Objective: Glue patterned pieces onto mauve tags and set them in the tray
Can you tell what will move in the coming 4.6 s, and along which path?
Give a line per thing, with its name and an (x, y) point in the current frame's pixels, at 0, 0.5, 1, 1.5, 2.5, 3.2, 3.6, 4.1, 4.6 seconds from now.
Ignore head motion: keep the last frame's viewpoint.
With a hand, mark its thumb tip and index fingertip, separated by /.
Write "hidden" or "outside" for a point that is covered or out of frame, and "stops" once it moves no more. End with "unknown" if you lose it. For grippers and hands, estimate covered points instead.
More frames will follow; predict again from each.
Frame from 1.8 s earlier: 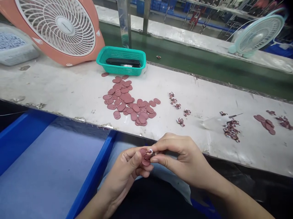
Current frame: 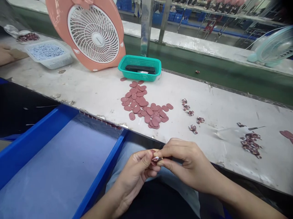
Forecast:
mauve oval tag: (153, 157) (152, 158) (153, 157) (150, 158) (127, 138) hidden hidden hidden hidden
small patterned piece: (157, 159) (155, 159) (156, 159) (152, 157) (119, 144) hidden hidden hidden hidden
left hand: (156, 153)/(159, 156) (155, 153)/(158, 156) (155, 152)/(158, 155) (150, 151)/(155, 156) (126, 143)/(123, 148) (122, 131)/(121, 131) (123, 133)/(122, 132) (122, 133)/(121, 132) (118, 131)/(116, 130)
right hand: (159, 161)/(153, 159) (159, 161)/(153, 161) (157, 160)/(153, 159) (158, 169)/(152, 150) (128, 149)/(124, 143) (150, 138)/(148, 138) stops

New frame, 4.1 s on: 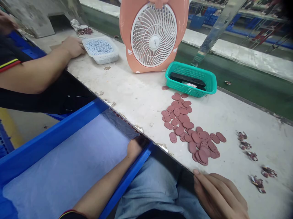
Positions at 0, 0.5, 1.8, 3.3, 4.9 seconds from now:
left hand: (146, 141)/(144, 139) (142, 138)/(139, 135) (137, 134)/(134, 132) (124, 122)/(121, 120) (118, 116)/(115, 115)

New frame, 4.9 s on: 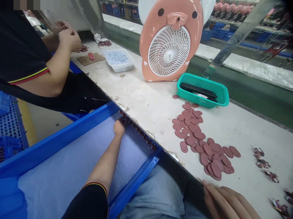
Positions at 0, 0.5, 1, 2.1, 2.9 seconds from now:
left hand: (127, 120)/(124, 119) (124, 117)/(121, 115) (124, 120)/(122, 118) (130, 124)/(127, 121) (140, 134)/(139, 130)

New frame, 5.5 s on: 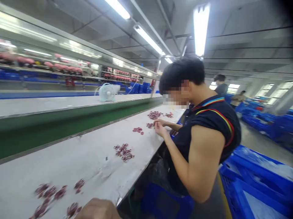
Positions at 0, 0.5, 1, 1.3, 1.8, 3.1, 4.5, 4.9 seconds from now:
translucent glue bottle: (105, 172) (105, 172) (105, 172) (105, 172) (105, 172) (102, 175) outside outside
right hand: outside outside outside outside outside (99, 186)/(101, 170) outside outside

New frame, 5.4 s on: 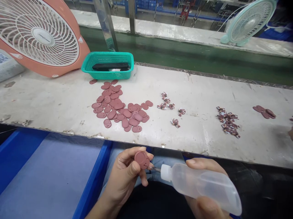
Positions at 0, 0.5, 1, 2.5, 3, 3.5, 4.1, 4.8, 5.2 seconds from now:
mauve oval tag: (142, 160) (142, 160) (142, 160) hidden hidden (107, 147) (125, 172) (126, 172) (127, 171)
translucent glue bottle: (201, 185) (200, 184) (208, 183) hidden hidden hidden hidden hidden hidden
small patterned piece: hidden hidden hidden hidden (163, 60) (144, 80) (132, 166) (132, 174) (133, 174)
right hand: (201, 206)/(190, 163) (200, 200)/(191, 164) (209, 200)/(200, 163) (192, 69)/(199, 62) (159, 57)/(161, 55) (143, 78)/(144, 80) (134, 173)/(126, 167) (136, 176)/(126, 173) (135, 178)/(126, 177)

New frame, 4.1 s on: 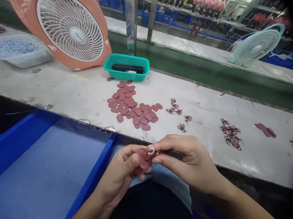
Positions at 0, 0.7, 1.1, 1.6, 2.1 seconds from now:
mauve oval tag: (143, 158) (143, 159) (144, 159) (146, 164) (143, 164)
small patterned piece: (152, 153) (150, 160) (150, 160) (152, 173) (150, 175)
left hand: (140, 153)/(149, 155) (142, 151)/(148, 161) (143, 151)/(148, 160) (148, 164)/(151, 159) (146, 163)/(150, 159)
right hand: (153, 160)/(147, 152) (153, 162)/(147, 158) (153, 164)/(147, 160) (158, 173)/(146, 168) (155, 175)/(143, 170)

